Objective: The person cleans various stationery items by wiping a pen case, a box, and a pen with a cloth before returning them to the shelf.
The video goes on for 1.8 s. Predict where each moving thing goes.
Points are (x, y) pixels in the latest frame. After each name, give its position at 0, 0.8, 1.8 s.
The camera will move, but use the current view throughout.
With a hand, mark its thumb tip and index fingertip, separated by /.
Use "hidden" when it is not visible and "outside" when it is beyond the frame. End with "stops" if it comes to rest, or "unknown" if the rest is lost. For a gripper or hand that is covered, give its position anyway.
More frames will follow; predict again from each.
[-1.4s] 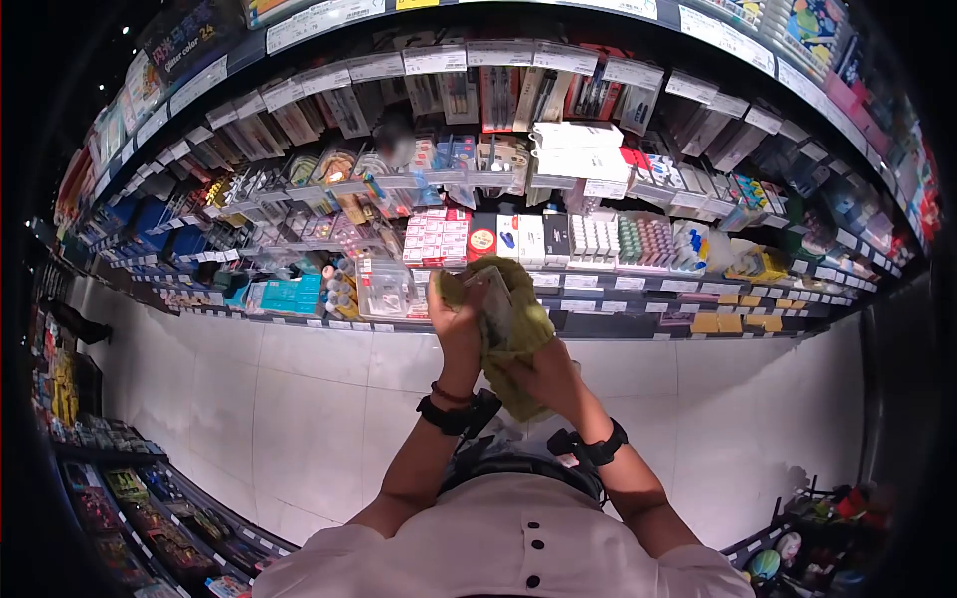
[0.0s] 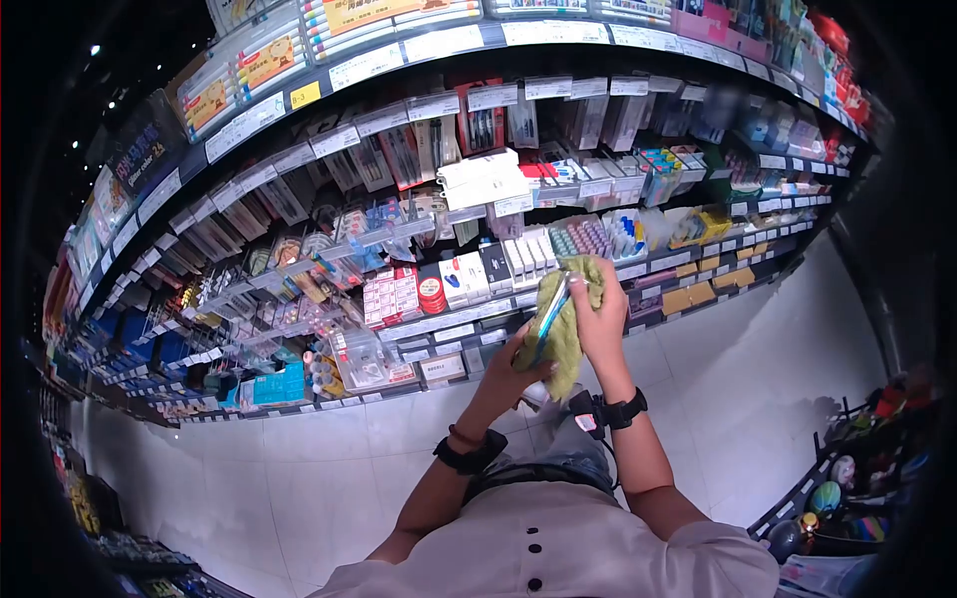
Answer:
yellow-green cloth: (564, 332) (505, 340) (531, 269)
clear plastic pen case: (549, 315) (528, 320) (565, 250)
left hand: (556, 367)/(540, 326) (527, 385)/(490, 328) (564, 320)/(525, 271)
right hand: (583, 269)/(584, 270) (552, 307)/(535, 301) (551, 241)/(564, 227)

